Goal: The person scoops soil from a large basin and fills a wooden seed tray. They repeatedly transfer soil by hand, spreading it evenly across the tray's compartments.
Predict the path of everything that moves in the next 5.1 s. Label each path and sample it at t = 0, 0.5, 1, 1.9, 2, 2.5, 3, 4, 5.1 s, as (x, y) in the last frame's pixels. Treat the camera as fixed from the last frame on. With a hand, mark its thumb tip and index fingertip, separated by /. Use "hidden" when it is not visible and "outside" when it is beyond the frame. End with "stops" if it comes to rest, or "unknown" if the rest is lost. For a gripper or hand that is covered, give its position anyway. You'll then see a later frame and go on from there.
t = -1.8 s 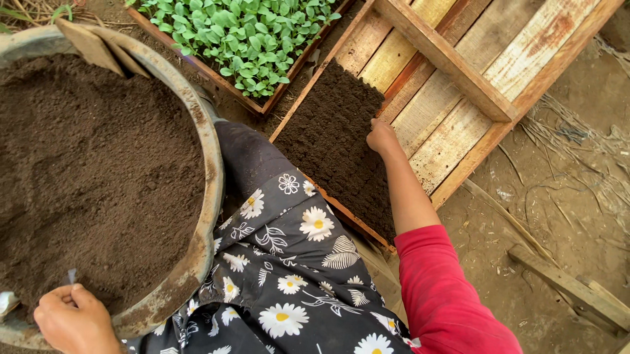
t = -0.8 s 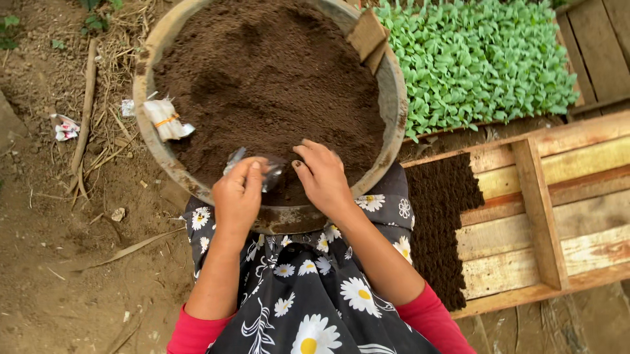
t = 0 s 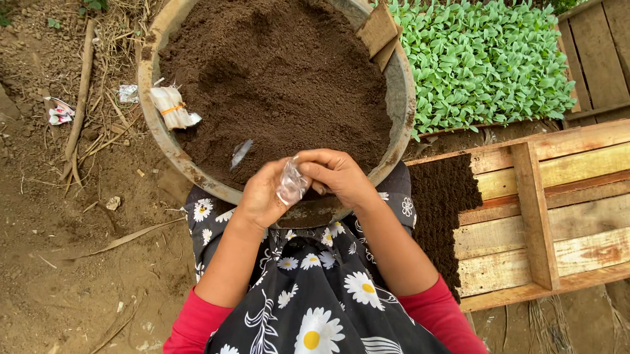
small clear plastic seedling bag: (290, 183) (289, 157) (287, 156) (284, 155) (282, 154) (288, 158) (295, 174) (490, 220) hidden
left hand: (284, 159)/(301, 159) (286, 158)/(292, 152) (308, 161)/(303, 162) (274, 142)/(289, 136) (270, 145)/(276, 141) (274, 141)/(287, 144) (293, 153)/(308, 162) (243, 145)/(235, 142) (250, 149)/(254, 148)
right hand: (303, 166)/(294, 156) (298, 135)/(303, 123) (306, 100)/(306, 109) (305, 168)/(306, 143) (308, 159)/(302, 143) (303, 157)/(289, 138) (305, 179)/(291, 149) (485, 223)/(486, 219) (484, 199)/(491, 188)

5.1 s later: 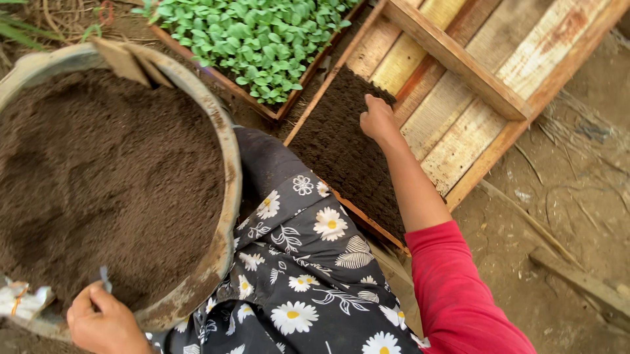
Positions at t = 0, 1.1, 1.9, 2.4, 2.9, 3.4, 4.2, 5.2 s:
small clear plastic seedling bag: (104, 279) (105, 293) (102, 301) (101, 291) (100, 281) (110, 275) (113, 276) (152, 238)
left hand: (93, 289)/(98, 282) (89, 297)/(109, 290) (89, 303)/(91, 294) (111, 277)/(115, 274) (73, 287)/(86, 262) (84, 277)/(103, 254) (77, 276)/(107, 261) (92, 276)/(101, 265)
right hand: (365, 116)/(368, 95) (107, 281)/(111, 284) (106, 260)/(119, 226) (42, 247)/(49, 254) (71, 280)/(73, 280) (142, 262)/(130, 246) (85, 297)/(48, 292) (161, 257)/(136, 239)

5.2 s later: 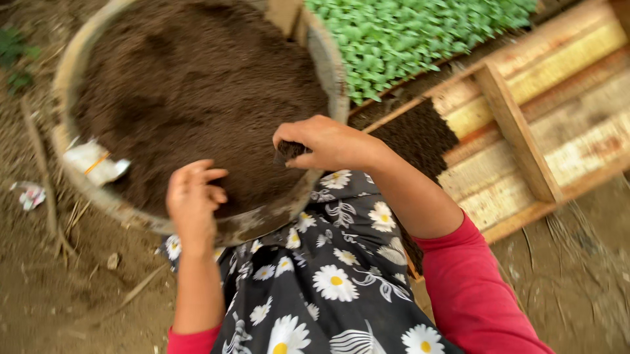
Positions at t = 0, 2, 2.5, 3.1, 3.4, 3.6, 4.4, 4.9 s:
small clear plastic seedling bag: hidden (182, 175) (171, 178) (167, 179) (185, 182) (187, 172) (203, 189) (189, 183)
left hand: (199, 167)/(206, 162) (174, 179)/(172, 184) (164, 195)/(151, 169) (160, 187)/(161, 178) (170, 186)/(178, 178) (152, 194)/(149, 184) (185, 175)/(210, 162) (185, 182)/(187, 177)
right hand: (291, 169)/(276, 146) (455, 134)/(457, 116) (336, 94)/(327, 71) (229, 168)/(207, 147) (189, 170)/(184, 163) (199, 161)/(191, 157) (203, 171)/(194, 168) (191, 144)/(206, 128)

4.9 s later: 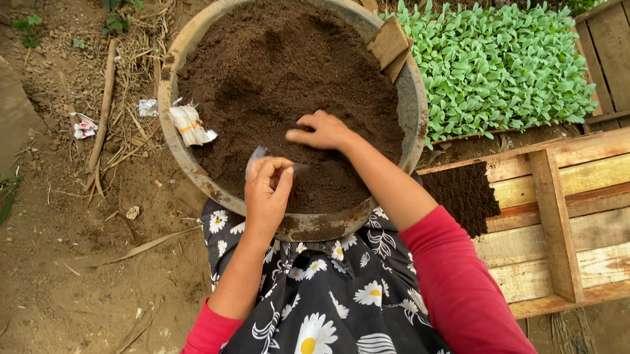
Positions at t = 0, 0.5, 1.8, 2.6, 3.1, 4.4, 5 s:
small clear plastic seedling bag: (290, 170) (304, 156) (301, 170) (317, 185) (340, 186) (499, 223) (489, 224)
left hand: (287, 168)/(290, 164) (316, 165)/(313, 163) (290, 154)/(303, 152) (301, 156)/(324, 170) (284, 167)/(265, 153) unknown
right hand: (288, 134)/(299, 123) (324, 113)/(321, 116) (327, 168)/(318, 146) (326, 197)/(309, 170) (339, 197)/(321, 179) (492, 226)/(496, 218) (488, 232)/(488, 218)

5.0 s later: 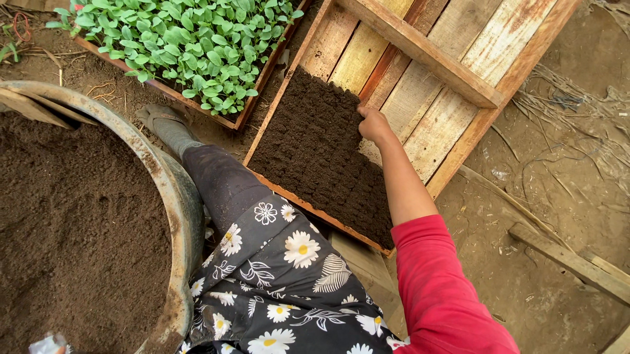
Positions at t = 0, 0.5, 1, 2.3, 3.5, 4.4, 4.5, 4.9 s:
small clear plastic seedling bag: hidden (58, 344) outside outside hidden (67, 343) stops
right hand: (364, 127)/(358, 110) (289, 120)/(292, 98) (75, 335)/(62, 314) outside outside outside/(76, 319) (99, 342)/(77, 322) outside

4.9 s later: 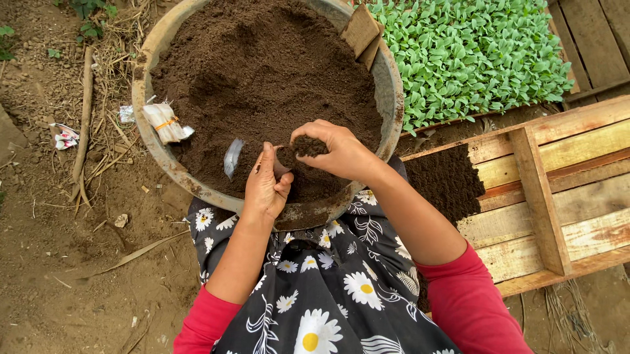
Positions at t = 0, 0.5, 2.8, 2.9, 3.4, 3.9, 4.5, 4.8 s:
small clear plastic seedling bag: (283, 160) (290, 174) hidden hidden hidden hidden hidden hidden
small clear plastic seedling bag: hidden hidden (264, 149) (255, 151) (253, 154) (258, 164) (282, 162) (285, 165)
left hand: (267, 147)/(278, 144) (275, 142)/(307, 158) (259, 155)/(254, 148) (246, 153)/(247, 146) (243, 159)/(238, 151) (244, 170)/(245, 159) (277, 163)/(282, 164) (277, 159)/(288, 170)
right hand: (299, 155)/(288, 137) (293, 180)/(284, 153) (501, 211)/(500, 195) (503, 205)/(506, 190) (455, 146)/(458, 127) (240, 116)/(251, 126) (291, 151)/(294, 163) (294, 158)/(291, 159)

